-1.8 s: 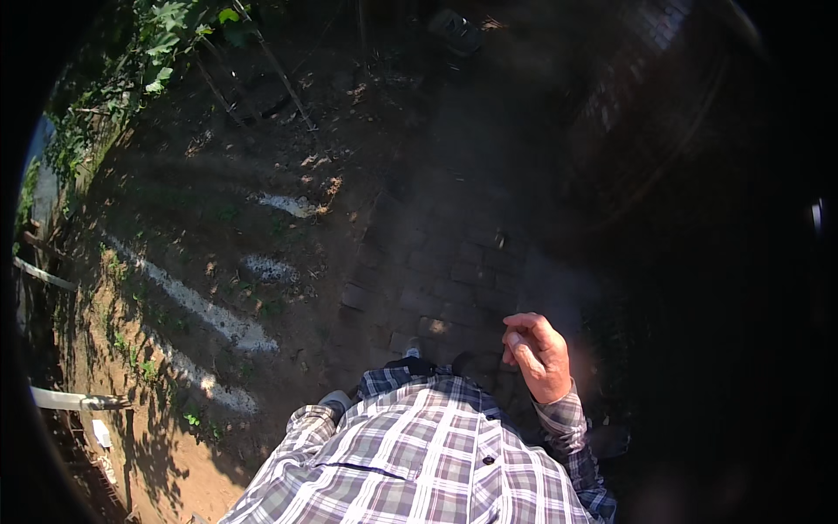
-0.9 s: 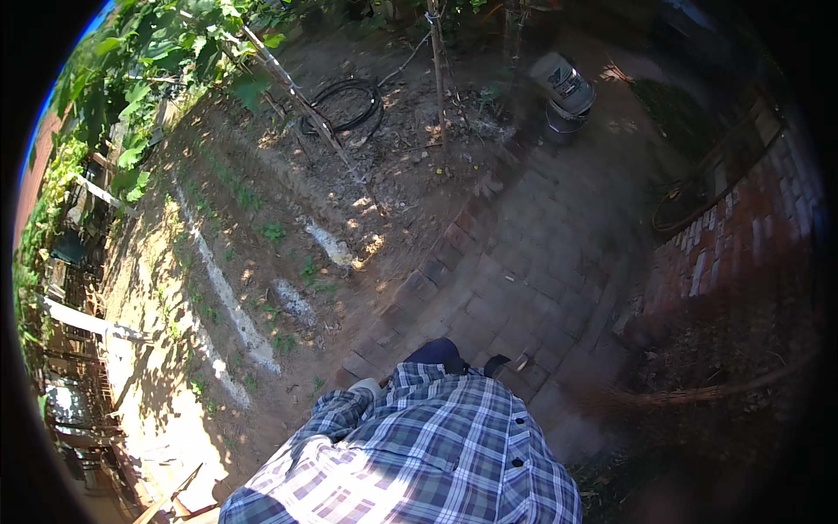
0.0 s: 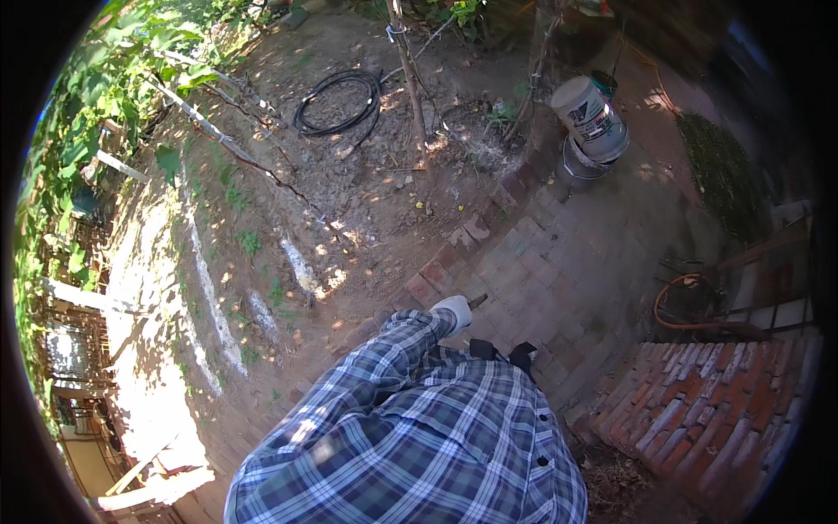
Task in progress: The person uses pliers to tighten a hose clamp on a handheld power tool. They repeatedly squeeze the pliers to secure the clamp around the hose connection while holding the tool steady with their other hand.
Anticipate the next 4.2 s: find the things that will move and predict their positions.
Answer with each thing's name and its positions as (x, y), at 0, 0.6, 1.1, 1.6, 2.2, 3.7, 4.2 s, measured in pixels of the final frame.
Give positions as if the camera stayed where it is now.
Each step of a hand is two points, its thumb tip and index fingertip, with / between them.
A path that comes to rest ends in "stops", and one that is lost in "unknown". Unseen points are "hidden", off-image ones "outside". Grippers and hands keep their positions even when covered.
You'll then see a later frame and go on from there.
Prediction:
rusty metal pliers: (475, 303) (540, 256) (681, 178) (708, 197) (711, 140) (683, 103) (669, 79)
left hand: (465, 320)/(460, 317) (547, 268)/(535, 278) (689, 178)/(686, 192) (699, 162)/(695, 164) (624, 164)/(613, 170) (620, 71)/(617, 76) (597, 27)/(597, 30)
right hand: (529, 416)/(530, 420) (621, 325)/(623, 333) (678, 211)/(686, 201) (704, 200)/(701, 205) (707, 141)/(707, 145) (682, 104)/(682, 108) (669, 80)/(671, 84)

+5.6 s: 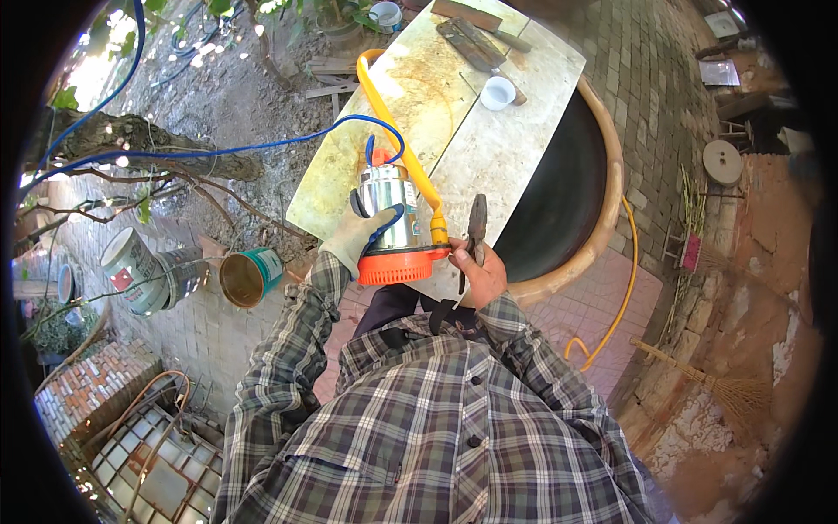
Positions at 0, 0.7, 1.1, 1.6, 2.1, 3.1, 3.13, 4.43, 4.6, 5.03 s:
rusty metal pliers: (475, 236) (481, 217) (490, 225) (460, 255) (448, 255) (396, 282) (395, 282) (427, 254) (423, 245) (418, 228)
steel water pump with orange base: (390, 216) (405, 236) (409, 239) (351, 252) (353, 261) (326, 286) (325, 286) (324, 285) (329, 280) (334, 267)
yellow hose: (401, 147) (392, 152) (410, 178) (372, 181) (356, 198) (334, 233) (334, 233) (345, 221) (347, 214) (349, 199)
left hand: (394, 212)/(381, 195) (412, 235)/(374, 223) (431, 251)/(373, 239) (401, 256)/(350, 247) (383, 265)/(336, 267) (365, 294)/(320, 294) (365, 295)/(319, 295) (363, 277)/(328, 278) (365, 269)/(330, 270) (368, 252)/(333, 254)
right hand: (458, 250)/(454, 244) (473, 236)/(468, 238) (486, 245)/(479, 247) (476, 269)/(469, 269) (472, 265)/(458, 266) (406, 278)/(402, 297) (406, 278)/(402, 298) (446, 260)/(442, 259) (442, 246)/(444, 245) (440, 226)/(440, 225)

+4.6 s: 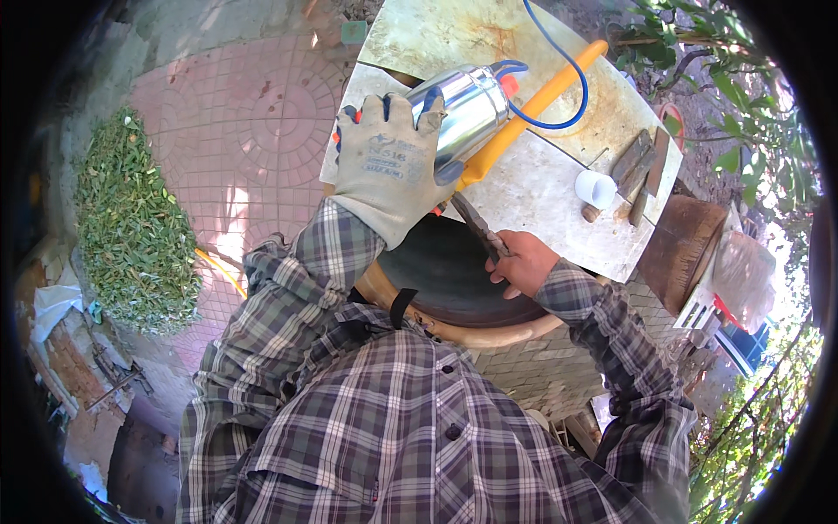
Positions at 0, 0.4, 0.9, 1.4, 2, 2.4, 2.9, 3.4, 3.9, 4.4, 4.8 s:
rusty metal pliers: (484, 232) (498, 213) (508, 203) (482, 228) (419, 219) (410, 204) (403, 206) (405, 205) (408, 204) (411, 202) (420, 203)
steel water pump with orange base: (448, 123) (461, 114) (474, 113) (452, 113) (412, 101) (402, 101) (403, 99) (402, 99) (403, 98) (402, 96) (396, 93)
yellow hose: (524, 118) (527, 112) (535, 113) (528, 113) (499, 93) (485, 93) (481, 94) (482, 94) (479, 95) stops
left hand: (449, 167)/(430, 100) (469, 160)/(452, 97) (472, 162)/(457, 99) (445, 147)/(426, 80) (401, 118)/(386, 66) (384, 117)/(375, 59) (386, 117)/(374, 59) (383, 115)/(374, 59) (388, 114)/(373, 61) (384, 116)/(373, 59) (378, 118)/(366, 63)
right hand: (500, 267)/(490, 261) (514, 249)/(511, 245) (534, 223)/(534, 215) (472, 247)/(461, 243) (413, 259)/(390, 233) (408, 252)/(372, 232) (394, 246)/(358, 236) (393, 246)/(359, 235) (407, 231)/(366, 236) (396, 236)/(390, 260) (413, 244)/(420, 257)

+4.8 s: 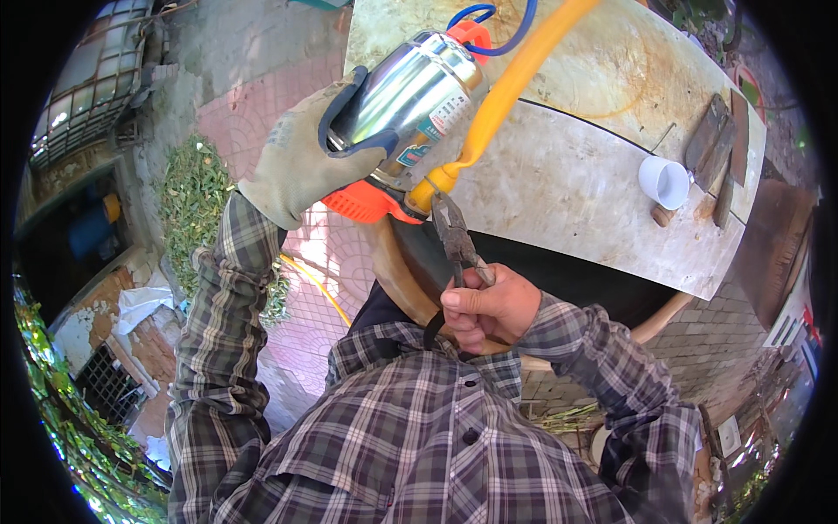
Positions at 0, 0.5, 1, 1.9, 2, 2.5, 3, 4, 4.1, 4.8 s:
rusty metal pliers: (458, 245) (479, 242) (468, 272) (455, 245) (454, 245) (453, 246) (485, 249) (510, 238) (515, 238) (545, 231)
steel water pump with orange base: (405, 113) (409, 121) (419, 117) (420, 115) (419, 116) (412, 118) (415, 125) (454, 118) (456, 119) (488, 120)
yellow hose: (508, 89) (517, 106) (525, 103) (518, 106) (518, 107) (512, 105) (511, 116) (537, 111) (536, 111) (556, 118)
left hand: (383, 153)/(364, 83) (395, 173)/(377, 87) (407, 167)/(388, 86) (395, 159)/(382, 87) (401, 161)/(383, 89) (391, 167)/(374, 88) (398, 179)/(385, 93) (445, 158)/(420, 89) (449, 158)/(422, 89) (496, 164)/(461, 94)
right hand: (447, 298)/(460, 309) (475, 288)/(495, 302) (466, 305)/(447, 293) (453, 276)/(429, 297) (453, 276)/(431, 298) (440, 304)/(452, 305) (492, 302)/(507, 299) (511, 273)/(508, 275) (516, 271)/(516, 275) (541, 256)/(559, 274)

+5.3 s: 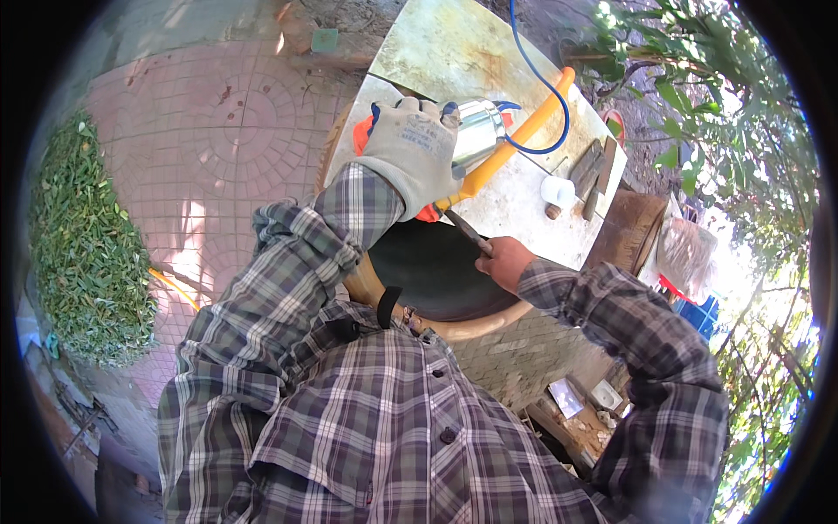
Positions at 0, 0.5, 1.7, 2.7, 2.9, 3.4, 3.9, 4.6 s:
rusty metal pliers: (471, 233) (480, 217) (510, 65) (410, 36) (437, 71) (423, 80) (485, 112) (567, 223)
steel water pump with orange base: (461, 138) (460, 132) (452, 130) (425, 137) (444, 156) (428, 158) (464, 184) (453, 167)
yellow hose: (513, 143) (521, 133) (492, 43) (405, 46) (419, 72) (412, 83) (441, 102) (464, 131)
left hand: (461, 180)/(444, 122) (453, 164)/(432, 107) (434, 129)/(433, 123) (409, 135)/(425, 139) (443, 163)/(450, 168) (418, 167)/(419, 160) (441, 191)/(444, 152) (434, 134)/(460, 110)
right hand: (478, 269)/(488, 268) (465, 224)/(459, 237) (476, 98)/(492, 88) (424, 79)/(421, 67) (459, 113)/(454, 99) (445, 116)/(437, 103) (484, 159)/(487, 146) (532, 206)/(520, 213)

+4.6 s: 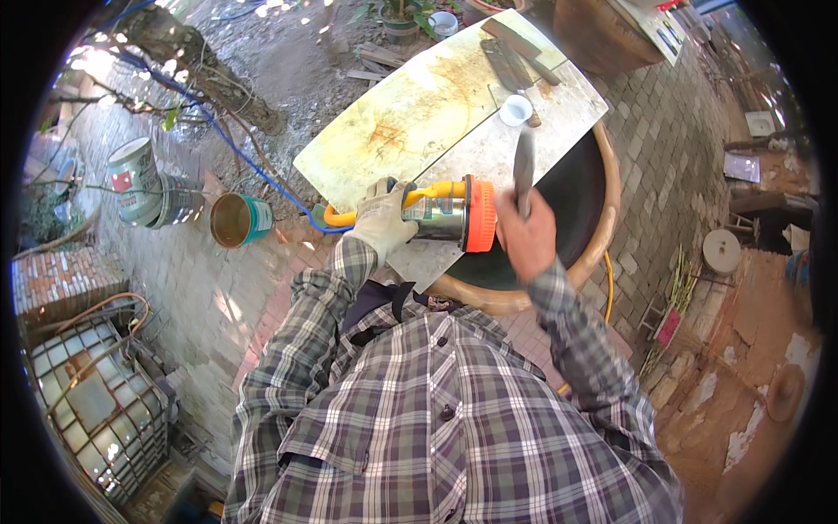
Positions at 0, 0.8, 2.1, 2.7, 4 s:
rusty metal pliers: (524, 170) (471, 276) (471, 275) (480, 296) (473, 280)
steel water pump with orange base: (445, 217) (475, 240) (471, 251) (485, 250) (483, 264)
yellow hose: (422, 195) (468, 218) (452, 238) (471, 233) (465, 245)
left hand: (412, 224)/(404, 188) (458, 225)/(454, 210) (443, 247)/(442, 232) (461, 242)/(458, 228) (462, 256)/(456, 238)
right hand: (489, 204)/(494, 208) (463, 304)/(437, 290) (464, 294)/(451, 301) (467, 317)/(454, 324) (470, 298)/(439, 283)

